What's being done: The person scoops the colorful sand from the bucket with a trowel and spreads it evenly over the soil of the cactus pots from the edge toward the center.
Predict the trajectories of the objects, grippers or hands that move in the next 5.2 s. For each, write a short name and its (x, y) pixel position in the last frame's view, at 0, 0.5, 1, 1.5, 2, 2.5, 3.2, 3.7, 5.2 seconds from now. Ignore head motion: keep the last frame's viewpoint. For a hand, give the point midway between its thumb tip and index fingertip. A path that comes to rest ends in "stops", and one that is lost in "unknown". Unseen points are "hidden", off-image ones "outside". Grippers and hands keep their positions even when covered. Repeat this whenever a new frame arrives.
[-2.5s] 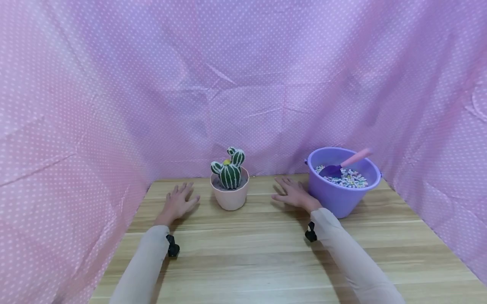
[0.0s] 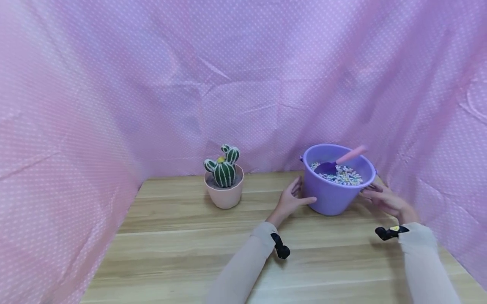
purple plastic bucket: (336, 181) (336, 181) (332, 181) (317, 181) (300, 180) (293, 179) stops
purple trowel with pink handle: (339, 161) (339, 161) (339, 161) (339, 161) (339, 161) (339, 161) (339, 161) (339, 161) (299, 159)
left hand: (307, 188) (307, 190) (303, 190) (290, 190) (274, 190) (267, 190) (266, 188) (259, 166) (272, 164)

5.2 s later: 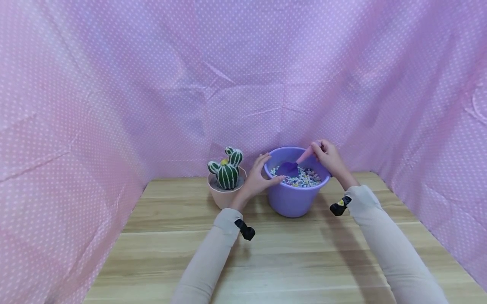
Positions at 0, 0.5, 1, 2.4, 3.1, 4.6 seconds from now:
purple trowel with pink handle: (300, 160) (296, 159) (297, 160) (301, 162) (303, 165) (308, 169)
right hand: (313, 147) (311, 144) (312, 147) (317, 156) (318, 158) (325, 160)

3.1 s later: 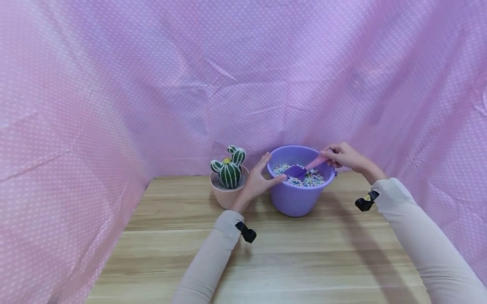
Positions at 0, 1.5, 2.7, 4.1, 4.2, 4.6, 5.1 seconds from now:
purple trowel with pink handle: (310, 166) (314, 169) (313, 166) (314, 165) (314, 164) (315, 162) (317, 159)
right hand: (322, 157) (329, 159) (328, 159) (331, 154) (331, 153) (332, 151) (336, 146)

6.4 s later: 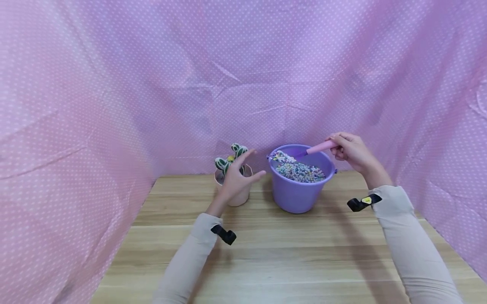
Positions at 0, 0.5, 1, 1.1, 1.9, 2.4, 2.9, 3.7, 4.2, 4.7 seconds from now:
purple trowel with pink handle: (307, 151) (285, 158) (274, 163) (273, 164) (269, 167) (266, 167) (265, 166) (264, 167) stops
left hand: (257, 161) (222, 161) (212, 173) (212, 175) (218, 176) (218, 176) (218, 176) (219, 176) stops
right hand: (327, 140) (304, 144) (292, 150) (291, 151) (285, 154) (282, 153) (280, 151) (278, 152) stops

